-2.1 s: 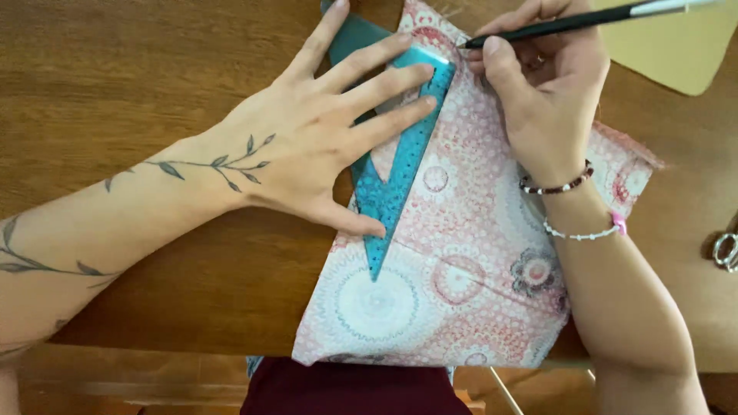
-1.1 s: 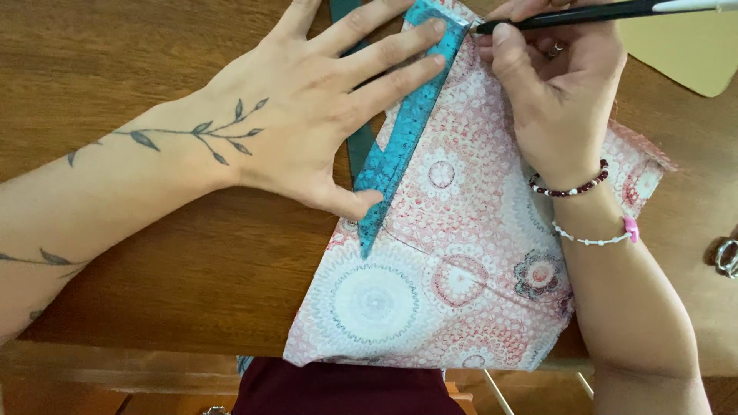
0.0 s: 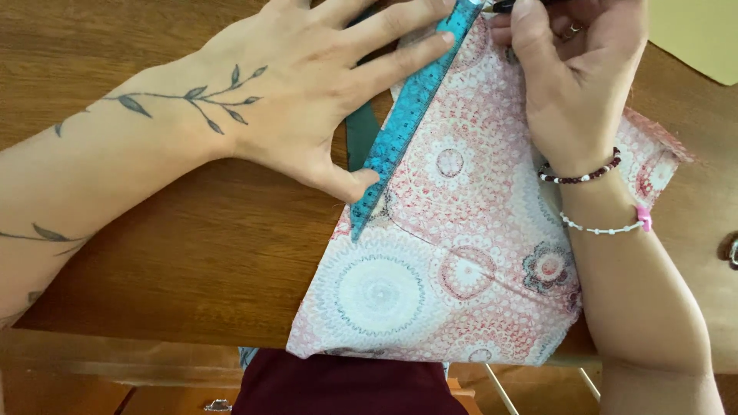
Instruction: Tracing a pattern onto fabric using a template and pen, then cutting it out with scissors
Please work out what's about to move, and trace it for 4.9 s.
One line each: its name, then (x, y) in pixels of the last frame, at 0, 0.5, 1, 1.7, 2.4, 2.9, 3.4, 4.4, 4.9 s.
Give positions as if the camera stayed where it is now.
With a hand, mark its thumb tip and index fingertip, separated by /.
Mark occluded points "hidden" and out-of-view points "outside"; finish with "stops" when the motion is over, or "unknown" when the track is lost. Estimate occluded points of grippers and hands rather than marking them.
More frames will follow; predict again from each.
blue triangular set square: (394, 83) (396, 85) (396, 82) (397, 82) (397, 84) (393, 83) (391, 79) (397, 91) (418, 234)
black pen with white cap: (505, 5) (503, 7) (498, 6) (498, 8) (544, 47) (586, 84) (591, 113) (609, 209) (557, 236)
left hand: (378, 188)/(446, 37) (380, 185)/(450, 37) (377, 184)/(454, 36) (375, 182)/(451, 37) (380, 189)/(453, 37) (377, 183)/(445, 37) (378, 199)/(446, 38) (378, 187)/(448, 41) (436, 292)/(435, 184)
right hand: outside outside/(537, 1) outside/(521, 9) outside/(517, 9) outside/(516, 18) (442, 106)/(453, 100) (450, 96)/(463, 98) (526, 174)/(514, 182) (558, 182)/(544, 173)

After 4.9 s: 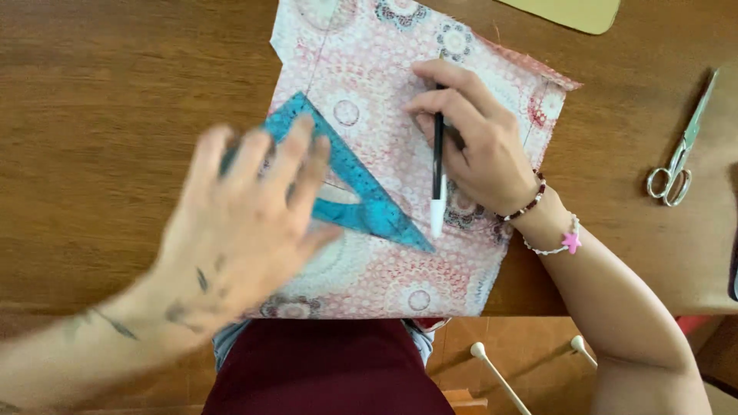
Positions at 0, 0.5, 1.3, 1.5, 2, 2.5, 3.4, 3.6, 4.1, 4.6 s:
blue triangular set square: (317, 179) (375, 198) (399, 168) (397, 160) (395, 161) (395, 160) (390, 166) (391, 167) (396, 168) (398, 170)
black pen with white cap: (438, 161) (519, 157) (542, 291) (562, 277) (543, 251) (542, 251) (524, 256) (524, 256) (415, 270) (350, 257)
left hand: (349, 234)/(319, 130) (409, 248)/(417, 186) (406, 189)/(438, 171) (404, 185)/(440, 171) (395, 185)/(436, 169) (398, 181)/(433, 167) (391, 185)/(428, 176) (388, 189)/(430, 175) stops
right hand: (424, 111)/(412, 106) (465, 99)/(449, 101) (520, 240)/(530, 247) (514, 236)/(531, 250) (481, 228)/(508, 233) (479, 226)/(506, 233) (472, 229)/(498, 236) (472, 229)/(499, 237) (388, 283)/(394, 276) (333, 254)/(310, 234)

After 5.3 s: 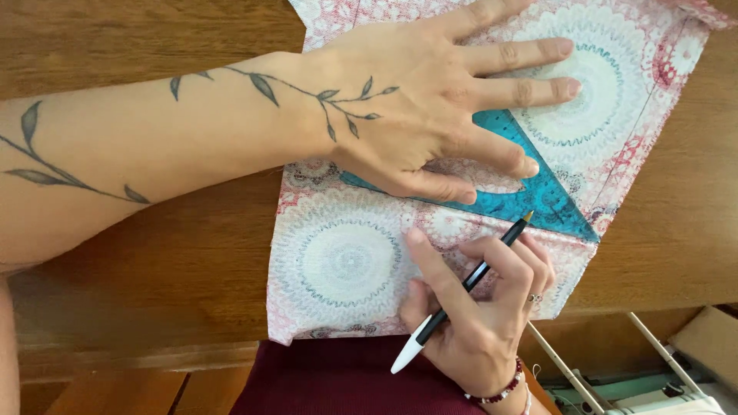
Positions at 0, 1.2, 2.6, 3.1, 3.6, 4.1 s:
black pen with white cap: (464, 290) (675, 322) (669, 287) (657, 305) (532, 315) (652, 320)
left hand: (475, 207)/(529, 178) (475, 200)/(523, 172) (476, 200)/(526, 173) (478, 199)/(520, 174) stops
right hand: (415, 274)/(413, 240) (657, 294)/(669, 307) (628, 267)/(653, 270) (604, 272)/(635, 276) (448, 265)/(474, 263) (588, 277)/(606, 285)

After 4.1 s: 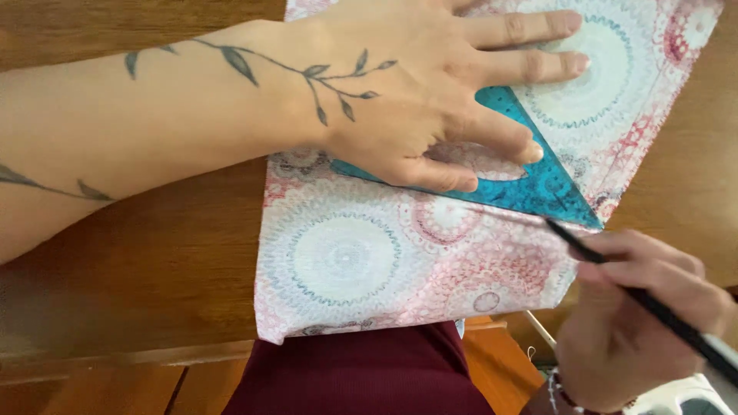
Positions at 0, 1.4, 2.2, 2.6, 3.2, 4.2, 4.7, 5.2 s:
blue triangular set square: (475, 154) (502, 91) (534, 84) (497, 120) outside outside outside outside
black pen with white cap: (657, 309) (708, 201) (665, 169) outside outside outside outside outside
left hand: (474, 185)/(514, 156) outside (527, 186)/(581, 89) (511, 200)/(556, 142) (539, 93)/outside (591, 156)/outside (591, 140)/outside (588, 141)/outside
right hand: (591, 266)/(608, 274) (670, 173)/(678, 127) (627, 149)/(624, 127) outside outside outside outside outside

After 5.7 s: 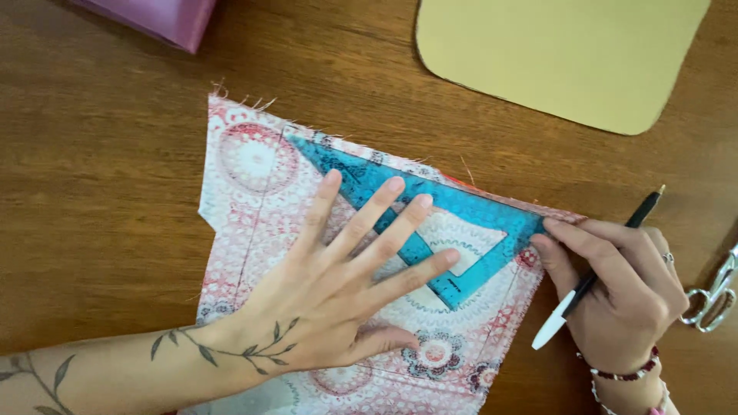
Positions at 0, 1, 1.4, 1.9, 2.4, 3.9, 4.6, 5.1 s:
left hand: (424, 356)/(462, 252) (421, 362)/(459, 259) (418, 365)/(458, 257) (415, 364)/(466, 268) (413, 365)/(467, 269) (413, 363)/(469, 268) (417, 364)/(466, 264) (414, 363)/(462, 265)

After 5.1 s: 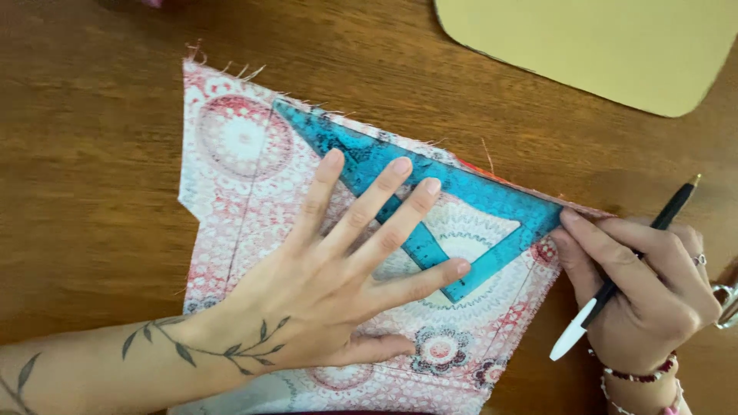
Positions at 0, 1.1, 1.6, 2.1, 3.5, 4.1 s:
black pen with white cap: (625, 267) (625, 268) (641, 262) outside (624, 208) (476, 57)
right hand: (563, 221)/(573, 216) (562, 222)/(575, 216) (565, 220)/(583, 211) outside/(705, 276) (564, 209)/(596, 198) (343, 100)/(366, 111)

